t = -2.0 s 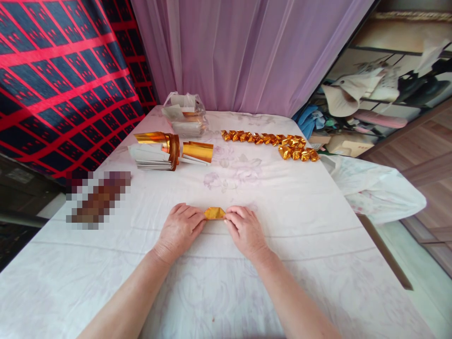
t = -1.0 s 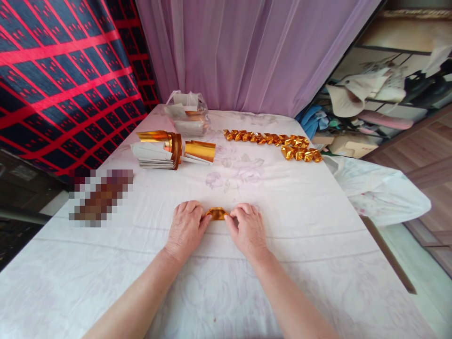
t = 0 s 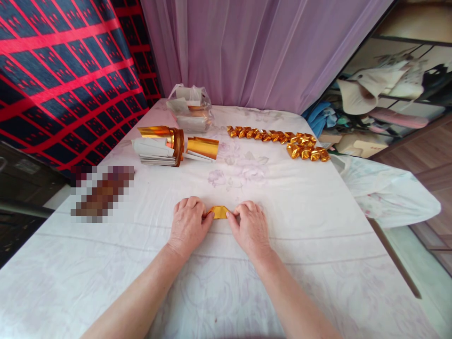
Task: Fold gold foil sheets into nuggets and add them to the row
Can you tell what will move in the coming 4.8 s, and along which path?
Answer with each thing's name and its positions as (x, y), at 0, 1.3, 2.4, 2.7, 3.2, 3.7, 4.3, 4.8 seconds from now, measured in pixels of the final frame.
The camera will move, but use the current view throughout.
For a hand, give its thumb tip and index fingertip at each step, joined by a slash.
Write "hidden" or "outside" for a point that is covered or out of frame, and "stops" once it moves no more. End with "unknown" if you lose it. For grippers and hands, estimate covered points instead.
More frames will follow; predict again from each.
left hand: (210, 213)/(204, 218) (205, 211)/(213, 210) (208, 226)/(211, 218) (207, 220)/(210, 218) (204, 215)/(211, 212) (205, 217)/(208, 218) (202, 219)/(205, 220) (202, 219)/(205, 221)
right hand: (230, 212)/(234, 217) (226, 213)/(227, 214) (225, 213)/(226, 213) (225, 212)/(227, 214) (225, 214)/(213, 208) (225, 215)/(215, 207) (210, 211)/(215, 208) (214, 208)/(216, 207)

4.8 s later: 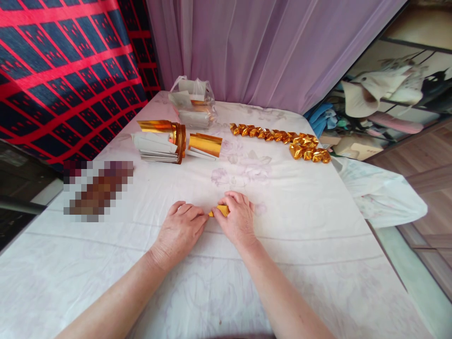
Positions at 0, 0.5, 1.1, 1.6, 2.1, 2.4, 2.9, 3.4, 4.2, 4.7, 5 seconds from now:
left hand: (205, 219)/(208, 220) (204, 219)/(208, 219) (210, 224)/(216, 218) (210, 226)/(218, 218) (210, 225)/(218, 217) (210, 226)/(220, 217) (211, 225)/(220, 217) (212, 225)/(220, 216) (213, 223)/(221, 216) (211, 216)/(214, 209) (210, 210)/(212, 207)
right hand: (216, 207)/(218, 206) (220, 204)/(219, 206) (227, 202)/(220, 199) (227, 211)/(222, 212) (225, 211)/(221, 211) (230, 212)/(221, 211) (236, 212)/(224, 209) (244, 209)/(235, 201) (238, 213)/(227, 206) stops

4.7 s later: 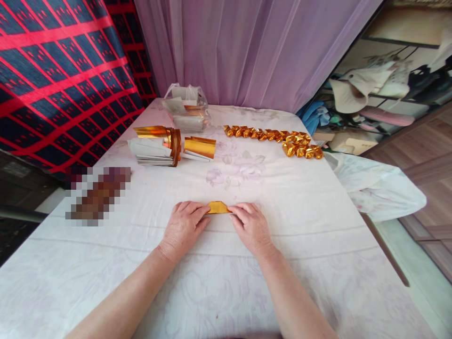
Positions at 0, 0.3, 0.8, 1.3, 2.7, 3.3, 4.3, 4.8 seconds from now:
folded gold foil nugget: (218, 207) (217, 206) (217, 205) (220, 192) (226, 183) stops
left hand: (207, 216)/(210, 209) (206, 210)/(208, 207) (206, 207)/(207, 205) (207, 192)/(209, 191) (215, 182)/(214, 184) (213, 183)/(212, 188) stops
right hand: (233, 214)/(225, 208) (232, 211)/(225, 207) (230, 209)/(224, 206) (233, 193)/(228, 192) (237, 183)/(233, 183) (234, 185)/(230, 186) stops

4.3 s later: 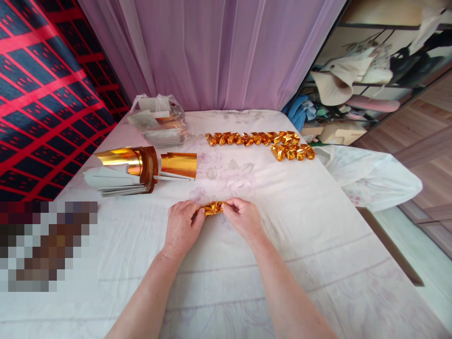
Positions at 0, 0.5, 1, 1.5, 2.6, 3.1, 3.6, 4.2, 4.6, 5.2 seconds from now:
left hand: (201, 209)/(202, 216) (199, 208)/(200, 212) (198, 207)/(198, 211) (204, 210)/(206, 216) (199, 209)/(199, 218) (201, 209)/(202, 220) (200, 210)/(200, 215) (200, 210)/(201, 216) (198, 208)/(198, 213) (198, 205)/(197, 207)

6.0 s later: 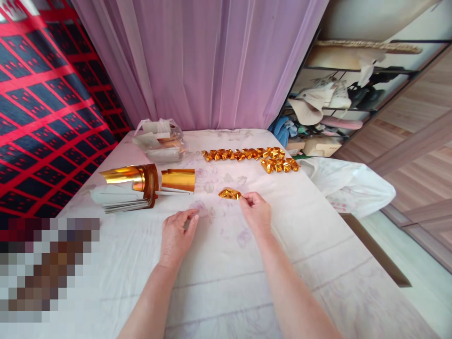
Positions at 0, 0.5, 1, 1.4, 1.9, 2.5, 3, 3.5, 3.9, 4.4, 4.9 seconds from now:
folded gold foil nugget: (230, 194) (253, 175) (254, 173) (258, 169) (259, 165) (256, 166) (258, 165) (258, 167) (257, 164) (252, 164) (253, 165)
right hand: (242, 197)/(242, 199) (262, 185)/(261, 185) (257, 188)/(255, 181) (258, 183)/(262, 177) (252, 177)/(259, 173) (247, 176)/(256, 173) (247, 178)/(251, 173) (248, 183)/(252, 178) (252, 178)/(257, 170) (254, 173)/(257, 163) (256, 173)/(262, 165)

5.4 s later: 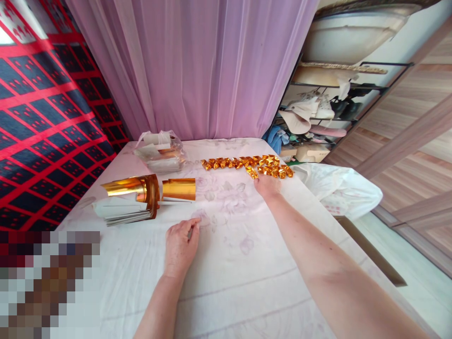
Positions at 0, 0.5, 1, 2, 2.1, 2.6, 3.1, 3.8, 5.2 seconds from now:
folded gold foil nugget: (252, 173) (254, 172) (221, 203) (205, 221) stops
left hand: (196, 226)/(199, 222) (195, 226)/(200, 222) (195, 223)/(192, 212) (195, 227)/(198, 228) (195, 227)/(198, 228) (198, 225)/(201, 228) (197, 226)/(200, 234) (195, 225)/(196, 236) (197, 223)/(197, 231)
right hand: (257, 179)/(258, 179) (257, 180)/(260, 181) (237, 205)/(236, 212) (216, 216)/(221, 223) (215, 216)/(220, 225) (215, 215)/(221, 227) (215, 216)/(219, 226) (214, 217)/(219, 227) (218, 218)/(225, 230)

